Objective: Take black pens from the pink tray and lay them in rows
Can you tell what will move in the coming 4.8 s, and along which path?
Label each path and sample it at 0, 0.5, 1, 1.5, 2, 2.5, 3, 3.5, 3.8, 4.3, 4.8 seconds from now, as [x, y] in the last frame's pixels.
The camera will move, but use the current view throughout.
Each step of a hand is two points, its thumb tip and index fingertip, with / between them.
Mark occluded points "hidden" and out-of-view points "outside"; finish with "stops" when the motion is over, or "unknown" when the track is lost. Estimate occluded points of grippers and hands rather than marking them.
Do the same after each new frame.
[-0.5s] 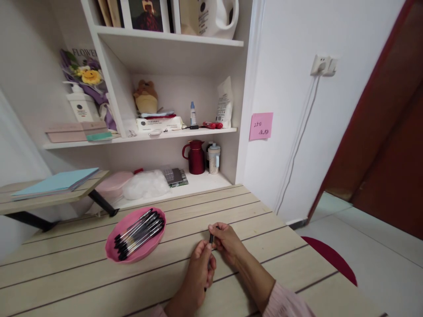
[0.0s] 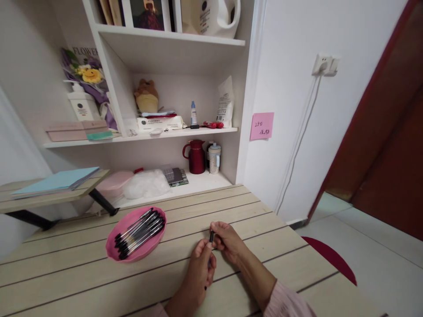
black gel pen: [209, 259] [209, 259] [210, 258] [212, 250] stops
clear and black pen cap: [220, 229] [227, 223] [233, 218] hidden hidden hidden [247, 205] [247, 203] stops
right hand: [213, 223]/[212, 229] [213, 225]/[212, 227] [224, 212]/[225, 216] [245, 200]/[246, 203] [246, 197]/[244, 199] [239, 202]/[238, 203] [251, 205]/[253, 207] [251, 207]/[251, 206] [252, 203]/[252, 203] [262, 209]/[261, 211] [262, 211]/[260, 214]

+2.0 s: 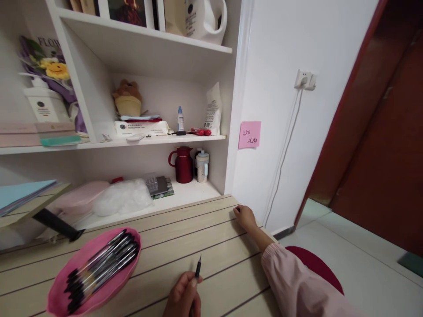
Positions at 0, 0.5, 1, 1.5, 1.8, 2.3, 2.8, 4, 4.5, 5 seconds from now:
black gel pen: [195, 287] [195, 288] [195, 290] [196, 290] [196, 289] [196, 290] [196, 292] [196, 295] [189, 293] [223, 244]
left hand: [199, 277]/[201, 283] [199, 277]/[202, 283] [200, 277]/[202, 282] [200, 278]/[202, 283] [201, 278]/[202, 282] [202, 278]/[203, 282] [202, 278]/[202, 281] [202, 279]/[202, 281] [191, 277]/[188, 274] [185, 274]/[192, 258]
right hand: [235, 211]/[233, 213] [228, 218]/[227, 219] [241, 221]/[242, 223] [241, 222]/[241, 222] [242, 218]/[241, 218] [252, 225]/[251, 227] [252, 228]/[250, 230] [248, 227]/[248, 229] outside [232, 258]/[228, 252]

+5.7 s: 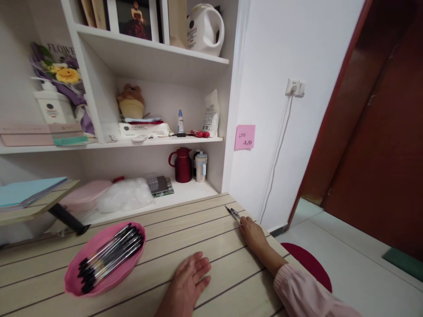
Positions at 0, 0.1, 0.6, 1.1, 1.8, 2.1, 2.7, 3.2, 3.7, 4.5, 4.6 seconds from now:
black gel pen: hidden hidden hidden hidden [191, 296] [192, 297] [194, 292] [191, 288] [193, 303] [197, 303] [198, 304]
clear and black pen cap: hidden hidden hidden hidden [196, 256] [200, 256] [200, 258] [195, 261] [202, 263] [208, 248] [218, 244]
left hand: [191, 259]/[200, 255] [191, 259]/[200, 255] [179, 256]/[181, 251] [112, 266]/[110, 269] [200, 278]/[198, 280] [202, 278]/[201, 285] [202, 280]/[203, 282] [199, 278]/[197, 289] [201, 284]/[199, 293] [205, 287]/[206, 281] [203, 289]/[206, 284]
right hand: [242, 226]/[242, 226] [242, 226]/[242, 226] [245, 240]/[244, 242] [194, 276]/[193, 283] [191, 247]/[187, 259] [195, 244]/[192, 258] [198, 244]/[196, 258] [197, 244]/[193, 251] [205, 242]/[202, 252] [205, 238]/[205, 248] [215, 233]/[215, 240]

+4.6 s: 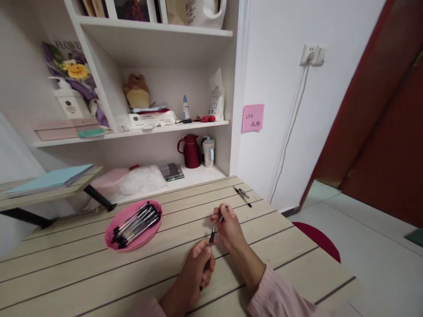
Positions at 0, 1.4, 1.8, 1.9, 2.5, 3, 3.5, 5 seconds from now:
black gel pen: [208, 257] [200, 252] [200, 253] [200, 252] [200, 253] [200, 253] [202, 248] [204, 249]
clear and black pen cap: [223, 214] [214, 219] [214, 220] [215, 221] [226, 213] [238, 197] [232, 195] [231, 195]
left hand: [212, 247]/[214, 245] [207, 241]/[207, 242] [206, 241]/[206, 242] [206, 241]/[207, 242] [206, 242]/[208, 240] [204, 240]/[207, 237] [205, 239]/[210, 237] [207, 241]/[211, 238]
right hand: [221, 205]/[221, 211] [203, 218]/[204, 223] [203, 218]/[205, 225] [202, 221]/[205, 225] [214, 210]/[213, 211] [232, 203]/[233, 202] [232, 199]/[230, 198] [237, 197]/[233, 197]

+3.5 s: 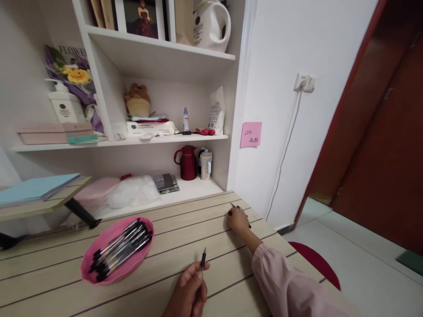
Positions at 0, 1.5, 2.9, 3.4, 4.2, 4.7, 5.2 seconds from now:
right hand: [231, 218]/[229, 217] [236, 216]/[232, 216] [240, 219]/[239, 220] [242, 214]/[242, 216] [239, 216]/[241, 218] [244, 218]/[243, 220] [243, 218]/[242, 220]

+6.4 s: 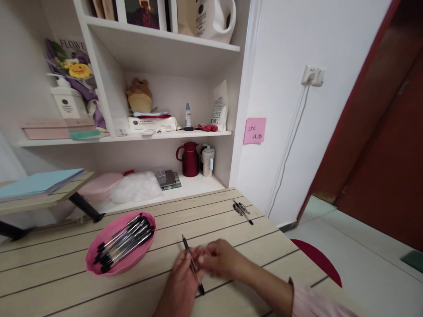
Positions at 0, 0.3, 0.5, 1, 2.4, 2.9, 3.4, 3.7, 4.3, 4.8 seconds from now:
black gel pen: [193, 263] [192, 261] [204, 239] [239, 217] [238, 214] [238, 214] [238, 214] [238, 214] [238, 214] hidden
clear and black pen cap: hidden hidden hidden hidden hidden [209, 240] [214, 243] [217, 239] [213, 226] [231, 209]
left hand: [193, 254]/[192, 252] [191, 254]/[191, 249] [188, 252]/[192, 241] [190, 252]/[196, 247] [134, 240]/[131, 242] [212, 260]/[210, 268] [217, 268]/[216, 263] [213, 267]/[212, 266] [206, 261]/[205, 256] [207, 258]/[208, 255]
right hand: [204, 257]/[208, 262] [203, 282]/[199, 282] [216, 253]/[213, 254] [245, 221]/[243, 222] [192, 271]/[191, 280] [203, 232]/[201, 245] [216, 224]/[210, 233] [218, 223]/[215, 227] [213, 230]/[212, 230] [233, 213]/[234, 213]

